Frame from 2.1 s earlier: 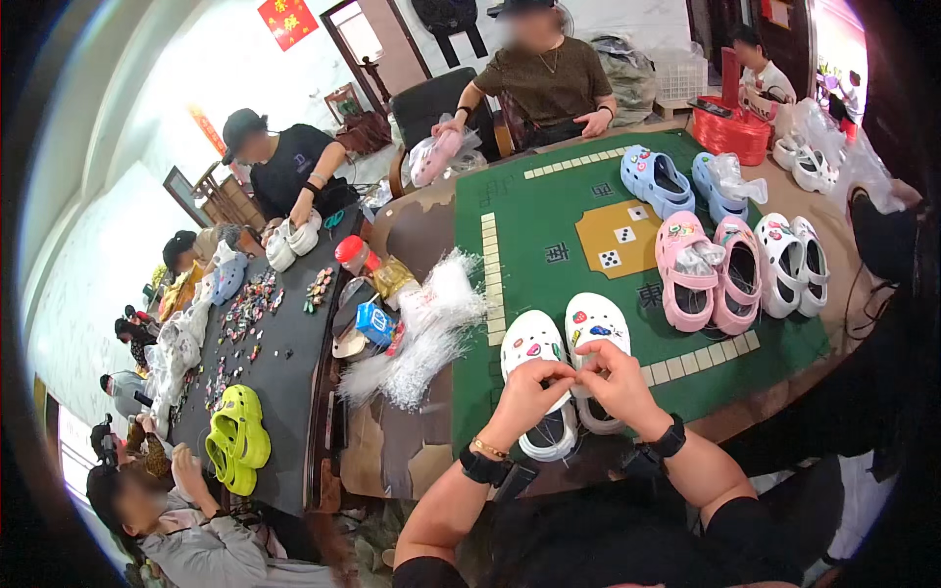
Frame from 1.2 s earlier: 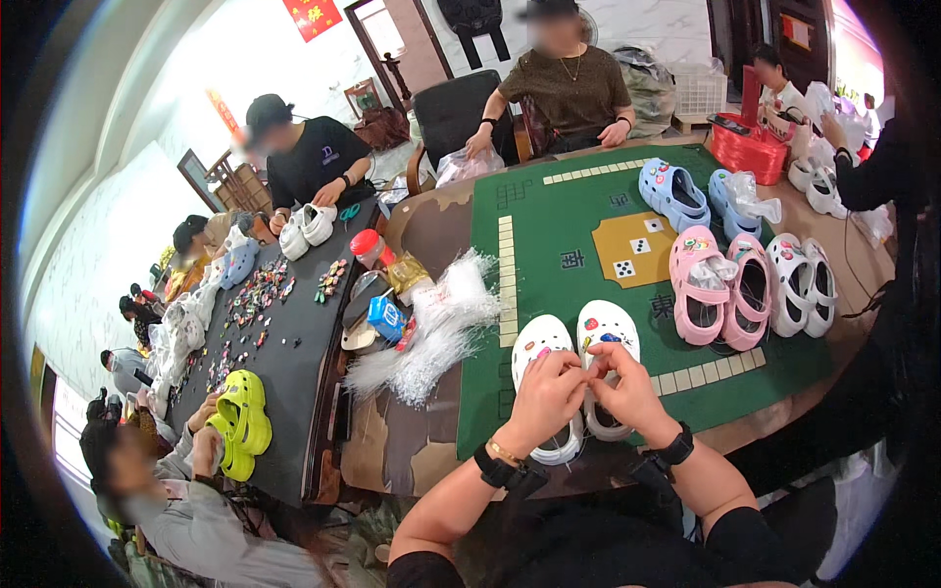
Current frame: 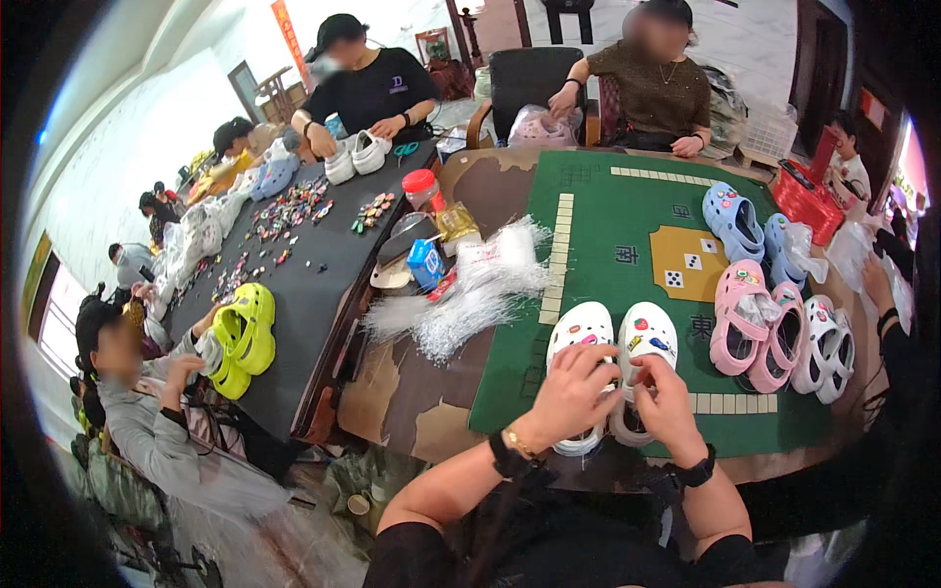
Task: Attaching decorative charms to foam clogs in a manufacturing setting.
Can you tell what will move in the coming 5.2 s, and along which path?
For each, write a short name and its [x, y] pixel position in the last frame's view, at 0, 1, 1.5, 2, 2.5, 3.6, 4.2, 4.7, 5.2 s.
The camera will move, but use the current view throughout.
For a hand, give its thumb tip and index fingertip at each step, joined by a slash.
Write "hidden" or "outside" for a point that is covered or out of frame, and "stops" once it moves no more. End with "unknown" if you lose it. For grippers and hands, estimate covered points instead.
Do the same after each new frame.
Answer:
pair of white clogs with charms: [613, 360] [677, 218] [681, 251] stops
left hand: [617, 391]/[617, 374] [474, 347]/[468, 346] [461, 345]/[461, 348] [454, 317]/[449, 322] [453, 312]/[446, 300] [506, 352]/[492, 335] [524, 407]/[511, 380] [522, 430]/[512, 404] [522, 430]/[512, 404]
right hand: [636, 386]/[636, 363] [688, 243]/[685, 238] [682, 316]/[678, 296] [640, 389]/[636, 376] [632, 389]/[628, 374] [804, 334]/[797, 327] [700, 314]/[702, 314] [696, 311]/[696, 310] [722, 273]/[720, 270]

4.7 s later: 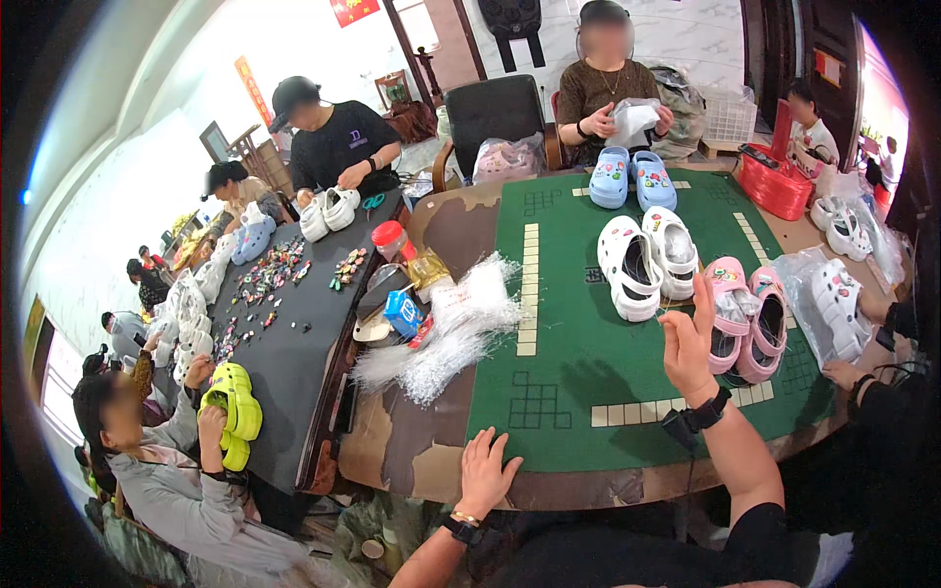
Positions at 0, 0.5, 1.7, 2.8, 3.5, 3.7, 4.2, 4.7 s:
right hand: [668, 320]/[669, 320] [690, 277]/[688, 275] [692, 256]/[689, 252] [662, 391]/[662, 389] [736, 262]/[734, 256] [704, 289]/[700, 283] [653, 388]/[653, 388] [656, 382]/[656, 381]

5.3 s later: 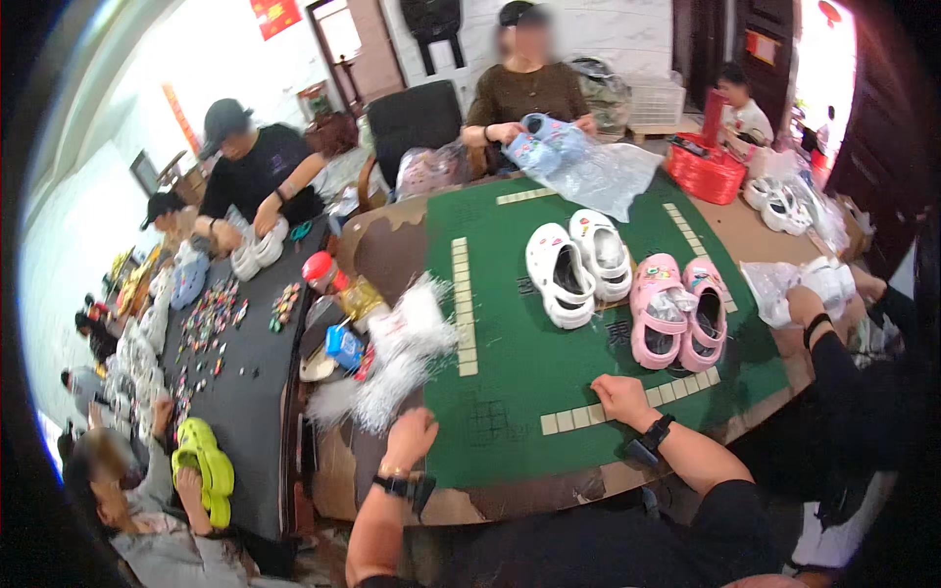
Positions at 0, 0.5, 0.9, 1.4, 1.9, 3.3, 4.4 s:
lime green clog with stuffing: [194, 482] [194, 482] [194, 482] [194, 482] [203, 485] [425, 517] [498, 422]
lime green clog with black insole: [210, 459] [210, 459] [210, 459] [210, 459] [212, 450] [555, 440] [601, 389]
left hand: [434, 423]/[428, 420] [419, 466]/[412, 463] [389, 473]/[380, 466] [345, 469]/[335, 461] [239, 470]/[218, 461] [532, 401]/[513, 414] [532, 408]/[525, 397]
right hand: [596, 388]/[597, 386] [604, 387]/[603, 384] [604, 378]/[603, 378] [605, 374]/[604, 377] [606, 386]/[607, 387] [632, 377]/[626, 384] [620, 433]/[636, 380]

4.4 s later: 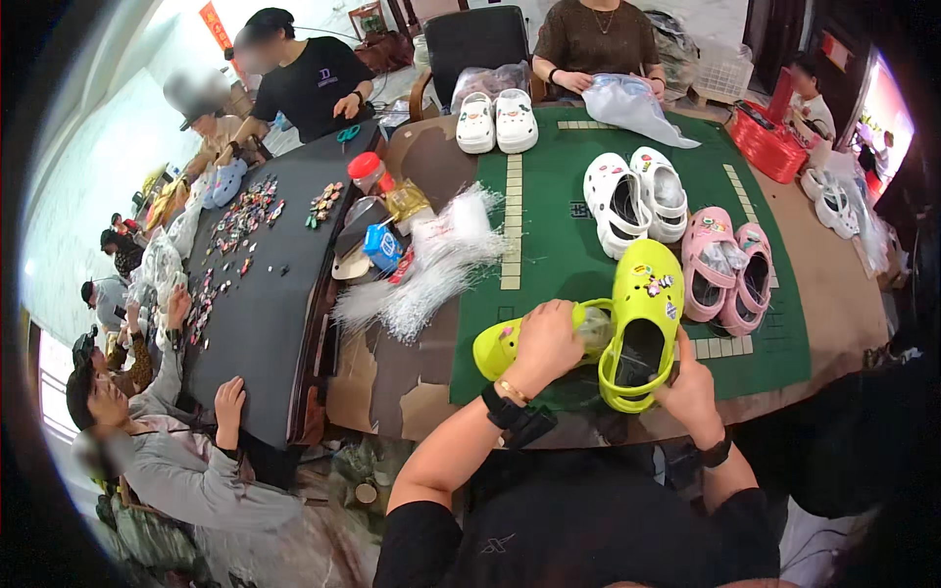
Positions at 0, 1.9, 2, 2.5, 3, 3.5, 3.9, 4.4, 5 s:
lime green clog with black insole: [644, 323] [593, 314] stops
left hand: [572, 331]/[566, 318] [548, 376]/[555, 353] [549, 372]/[554, 348] [558, 359]/[552, 335] [552, 363]/[551, 342] [551, 362]/[552, 341] [568, 365]/[579, 339] [600, 330]/[602, 323] [604, 327]/[600, 326]
right hand: [654, 376]/[679, 323] [601, 380]/[605, 361] [602, 376]/[606, 358] [596, 372]/[601, 353] [613, 364]/[613, 342] [622, 382]/[619, 360] [636, 372]/[631, 363] [634, 360]/[633, 358] [630, 349]/[632, 348]

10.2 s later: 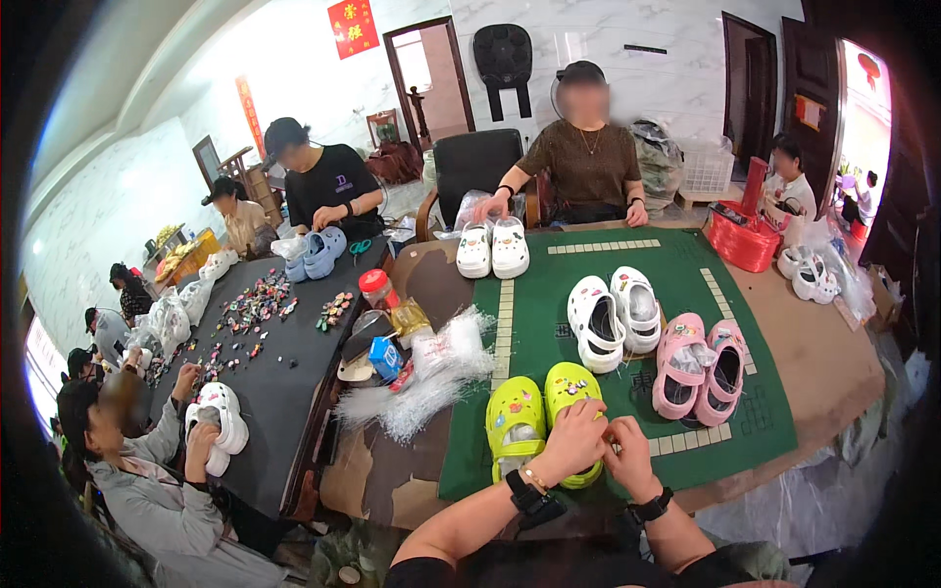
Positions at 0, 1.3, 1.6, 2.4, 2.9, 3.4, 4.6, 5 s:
thin clear plastic tie: hidden hidden hidden [482, 437] [563, 477] [526, 431] [540, 440] [568, 449]
left hand: [598, 435]/[598, 426] [442, 409]/[439, 408] [435, 407]/[433, 407] [476, 424]/[479, 424] [563, 487]/[561, 488] [517, 435]/[517, 429] [531, 435]/[528, 435] [563, 442]/[559, 441]
right hand: [604, 441]/[609, 434] [596, 455]/[607, 429] [595, 457]/[604, 430] [607, 448]/[601, 442] [571, 481]/[568, 476] [545, 491]/[547, 501] [558, 479]/[557, 486] [573, 455]/[575, 460]

